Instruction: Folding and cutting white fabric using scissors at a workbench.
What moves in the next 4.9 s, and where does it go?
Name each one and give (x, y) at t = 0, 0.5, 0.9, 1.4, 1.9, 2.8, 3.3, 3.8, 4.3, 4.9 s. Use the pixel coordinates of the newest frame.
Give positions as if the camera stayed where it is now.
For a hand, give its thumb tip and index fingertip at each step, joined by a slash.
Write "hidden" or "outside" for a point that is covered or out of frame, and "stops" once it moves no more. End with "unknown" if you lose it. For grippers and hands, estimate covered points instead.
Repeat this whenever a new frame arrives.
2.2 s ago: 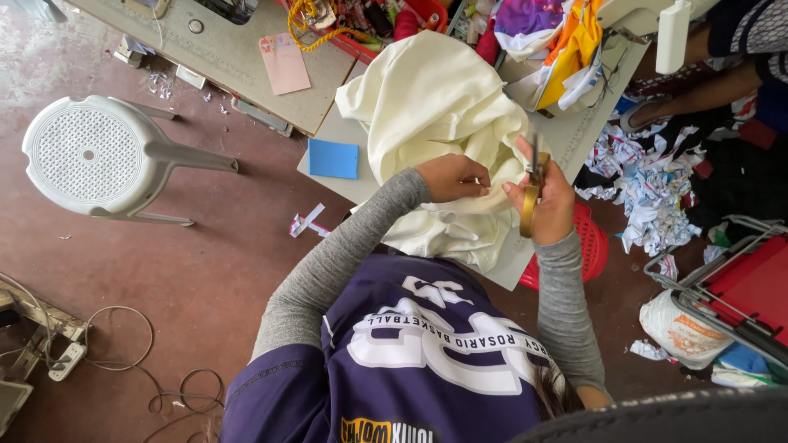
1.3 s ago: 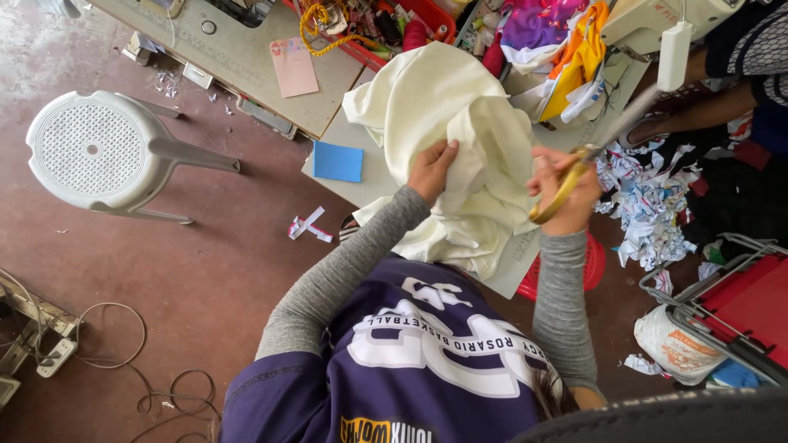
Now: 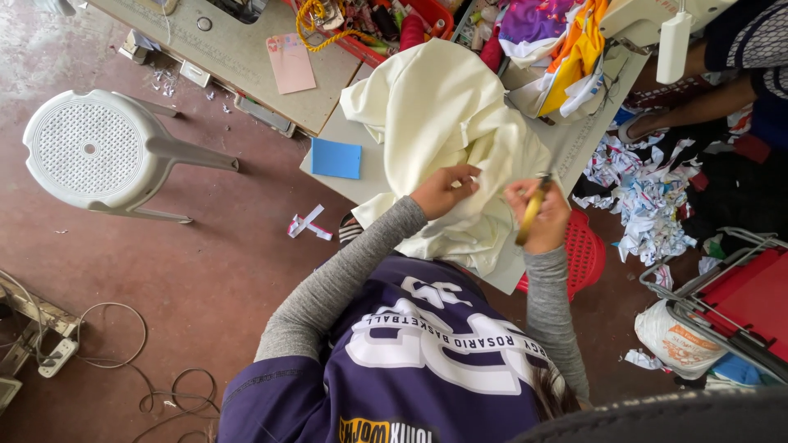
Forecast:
gold-handled scissors: (539, 192) (543, 162) (587, 141) (566, 145) (538, 160) (495, 224) stops
left hand: (476, 184)/(481, 173) (432, 220)/(442, 200) (498, 143)/(515, 118) (479, 187)/(492, 178) (478, 176)/(477, 158) (467, 170)/(473, 154) (470, 162)/(471, 136) (469, 161)/(469, 137) (468, 163)/(467, 140) (457, 153)/(454, 133)
right hand: (503, 189)/(524, 197) (496, 200)/(526, 192) (500, 162)/(549, 162) (501, 157)/(533, 170) (489, 173)/(516, 181) (502, 237)/(491, 258) (494, 238)/(488, 254) (481, 238)/(495, 260) (480, 240)/(492, 259) (502, 251)/(488, 249)

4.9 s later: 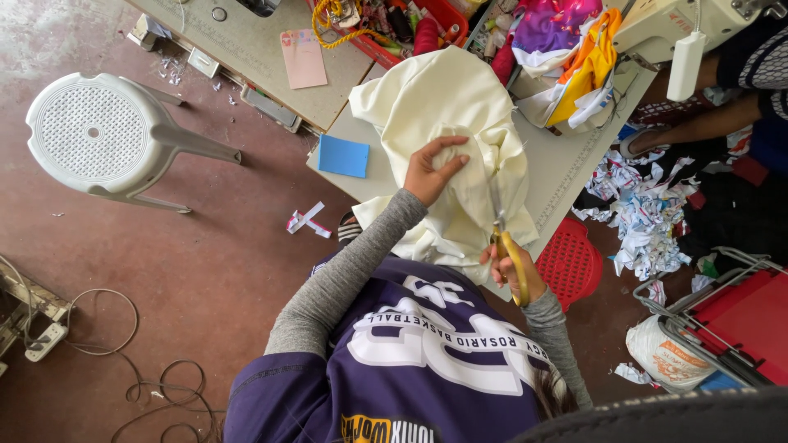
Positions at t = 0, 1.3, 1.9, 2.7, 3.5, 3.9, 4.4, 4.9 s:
gold-handled scissors: (500, 228) (535, 180) (593, 143) (525, 156) (501, 250) (498, 249) (490, 246) (488, 245)
left hand: (467, 158)/(465, 137) (477, 193)/(478, 197) (463, 200)/(463, 198) (476, 184)/(475, 191) (493, 185)/(491, 187) (497, 183)/(494, 184) (493, 180)/(495, 187) (490, 181)/(492, 187)
right hand: (506, 258)/(490, 255) (483, 204)/(509, 209) (522, 157)/(553, 170) (475, 192)/(504, 189) (514, 261)/(491, 286) (506, 258)/(486, 283) (481, 259)/(474, 290) (478, 258)/(473, 291)

